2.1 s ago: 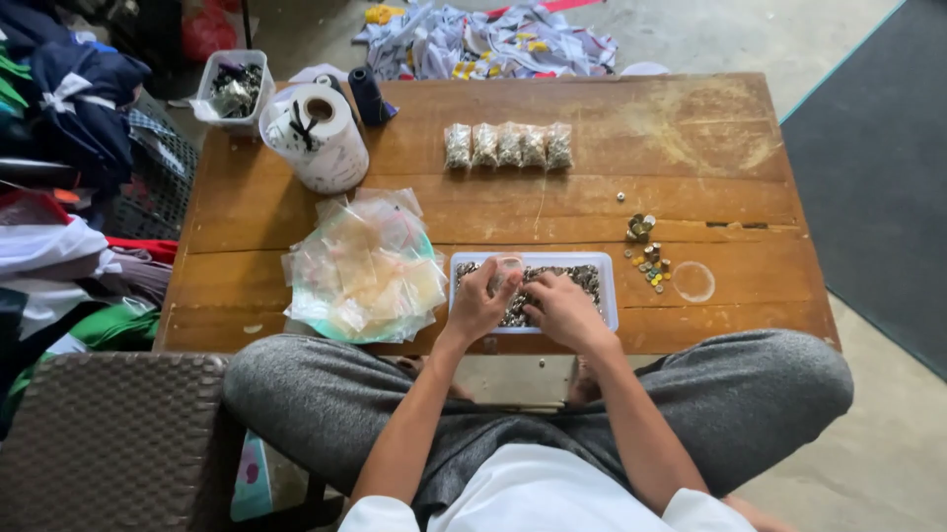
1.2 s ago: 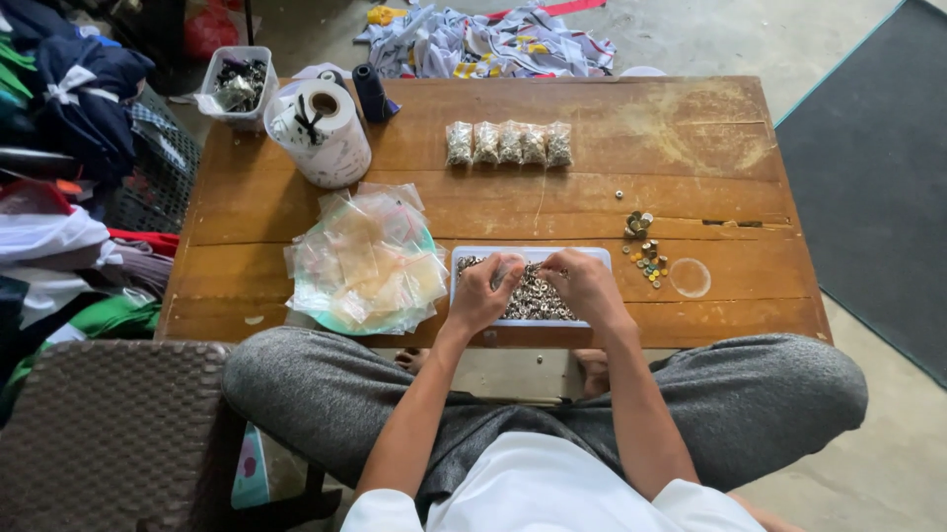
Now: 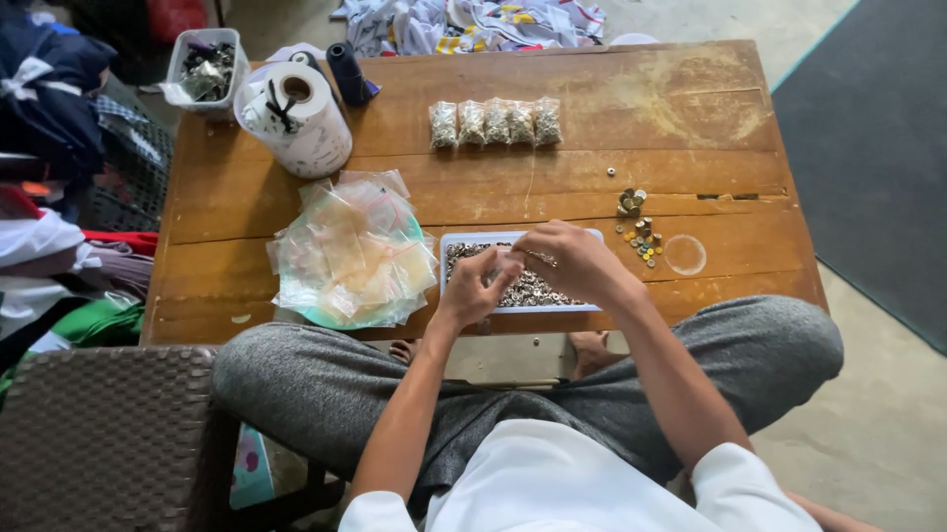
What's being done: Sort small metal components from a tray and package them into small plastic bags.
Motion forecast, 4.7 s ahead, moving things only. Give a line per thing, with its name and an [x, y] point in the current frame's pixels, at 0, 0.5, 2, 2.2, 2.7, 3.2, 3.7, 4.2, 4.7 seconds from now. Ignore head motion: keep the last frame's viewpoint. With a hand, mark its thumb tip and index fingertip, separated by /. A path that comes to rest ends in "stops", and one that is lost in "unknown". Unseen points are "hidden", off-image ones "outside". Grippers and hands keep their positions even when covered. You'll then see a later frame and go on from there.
left hand: [521, 269]/[513, 274] [530, 262]/[505, 255] [514, 251]/[506, 249] [517, 253]/[506, 249] [516, 251]/[505, 256] stops
right hand: [522, 262]/[518, 258] [538, 285]/[532, 273] [510, 291]/[506, 259] [506, 304]/[507, 276] [529, 275]/[522, 264] [531, 276]/[524, 258] [528, 310]/[528, 263] [544, 298]/[534, 271] [522, 275]/[529, 265]

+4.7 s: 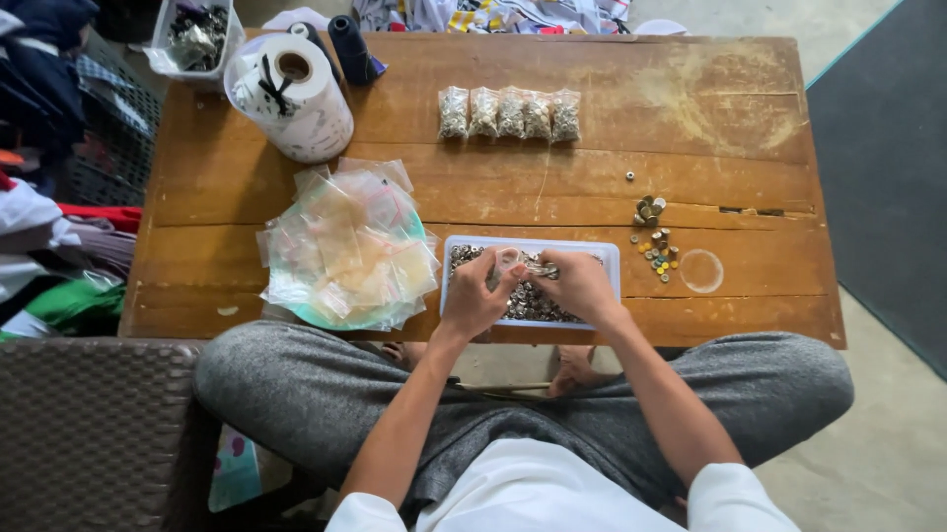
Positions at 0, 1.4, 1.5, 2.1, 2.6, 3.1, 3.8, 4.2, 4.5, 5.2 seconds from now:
right hand: [529, 278]/[536, 267] [525, 271]/[525, 268] [525, 273]/[521, 264] [528, 270]/[535, 275] [531, 267]/[530, 261] [530, 271]/[533, 260] [549, 284]/[535, 286] stops

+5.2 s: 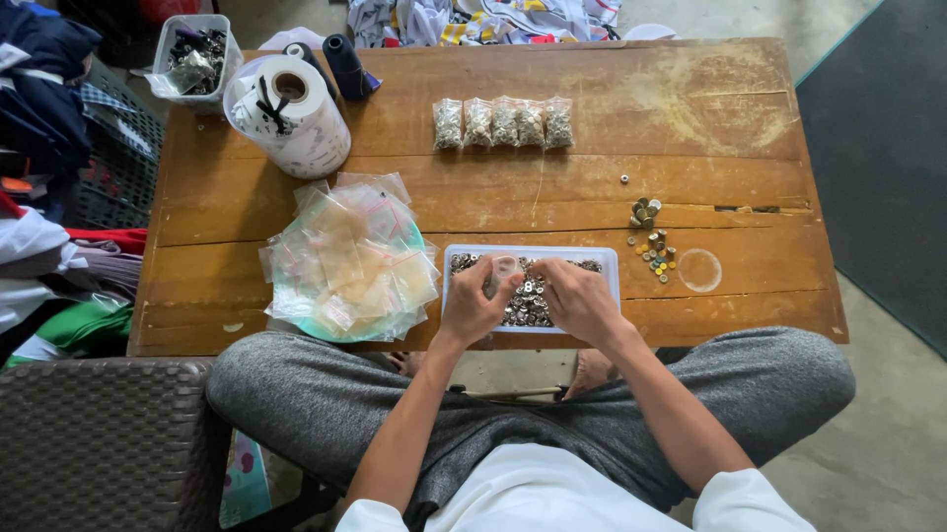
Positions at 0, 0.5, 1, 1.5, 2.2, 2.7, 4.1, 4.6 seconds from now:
small clear plastic bag: [502, 272] [504, 276] [515, 288] [516, 285] [516, 285] [515, 286] [513, 275] [507, 271]
left hand: [523, 274]/[517, 270] [526, 283]/[516, 269] [538, 298]/[529, 274] [535, 291]/[528, 276] [535, 293]/[526, 273] [537, 294]/[527, 275] [534, 296]/[520, 269] [522, 283]/[516, 268]

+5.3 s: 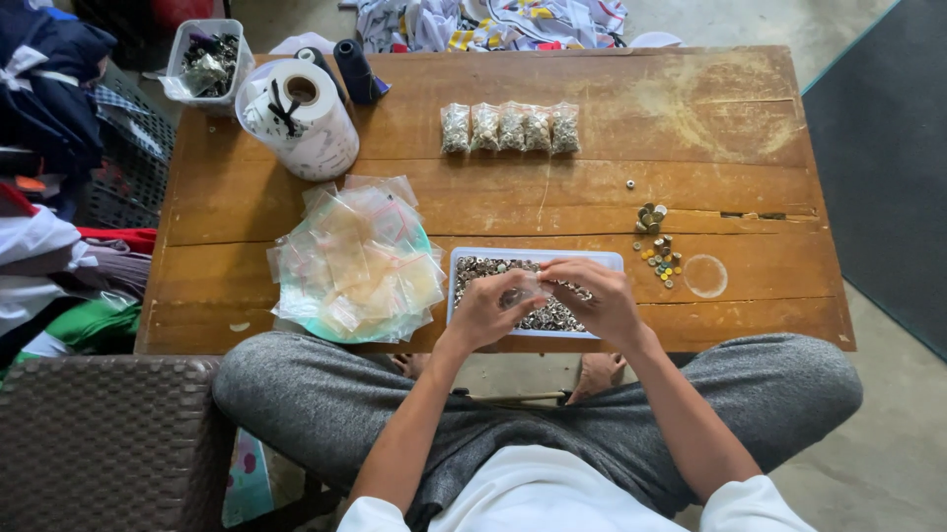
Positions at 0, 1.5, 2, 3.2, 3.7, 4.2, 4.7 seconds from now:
left hand: [546, 303]/[539, 288] [545, 300]/[538, 287] [540, 285]/[531, 286] [547, 299]/[534, 289] [544, 299]/[538, 290] [547, 301]/[539, 289] [542, 292]/[527, 271]

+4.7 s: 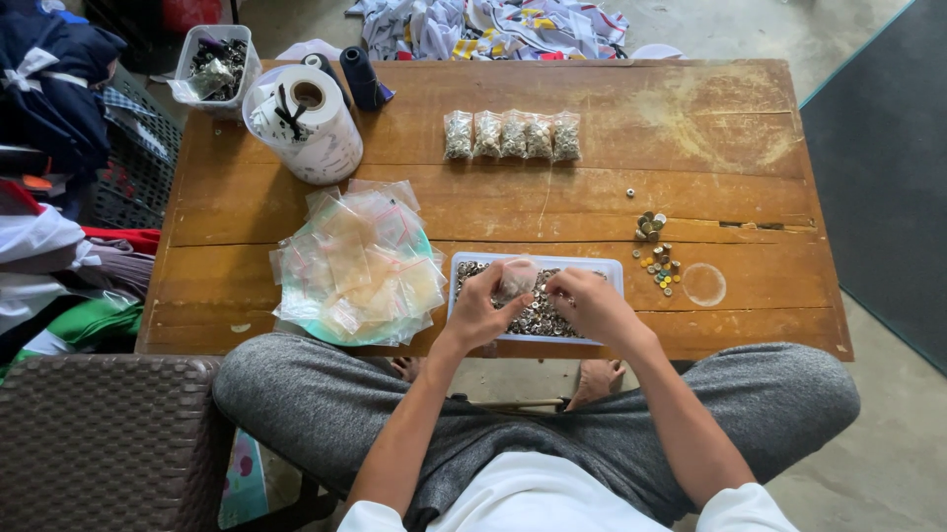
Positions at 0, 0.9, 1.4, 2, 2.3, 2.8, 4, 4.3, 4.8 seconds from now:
left hand: [540, 298]/[525, 278] [537, 295]/[520, 286] [547, 303]/[537, 291] [529, 285]/[523, 281] [513, 273]/[520, 270] [513, 272]/[521, 273] [536, 297]/[520, 272] stops
right hand: [554, 301]/[549, 291] [552, 308]/[548, 299] [545, 282]/[542, 278] [544, 310]/[541, 297] [548, 303]/[549, 298] [544, 302]/[544, 294] [541, 310]/[539, 298] [542, 297]/[542, 293] [554, 278]/[552, 270]

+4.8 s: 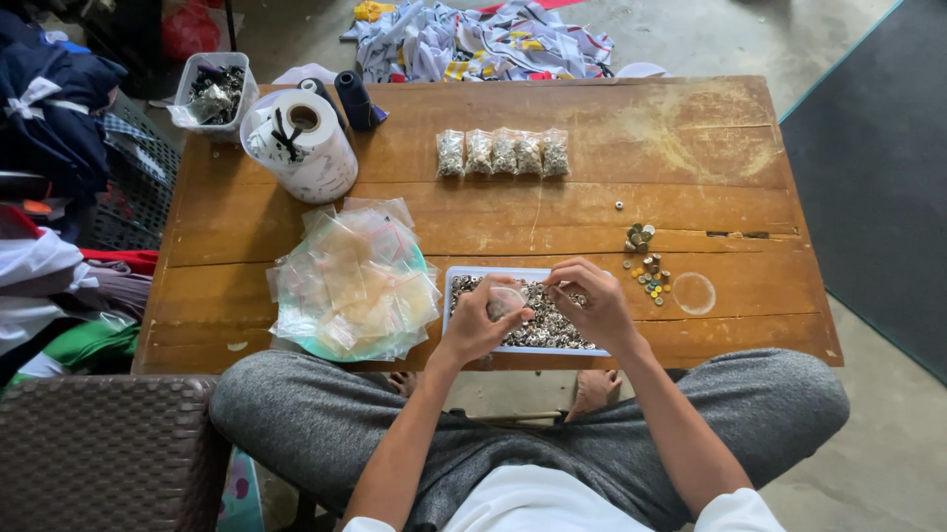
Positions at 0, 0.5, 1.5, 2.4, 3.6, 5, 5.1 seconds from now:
left hand: [534, 315]/[519, 290] [520, 300]/[527, 295] [525, 309]/[511, 283] [518, 295]/[508, 291] [538, 309]/[532, 287] [522, 289]/[516, 280] [523, 290]/[516, 282]
right hand: [547, 291]/[545, 284] [541, 287]/[535, 282] [541, 310]/[540, 292] [548, 314]/[529, 309] [532, 294]/[525, 288] [539, 314]/[523, 307] [539, 309]/[525, 304]

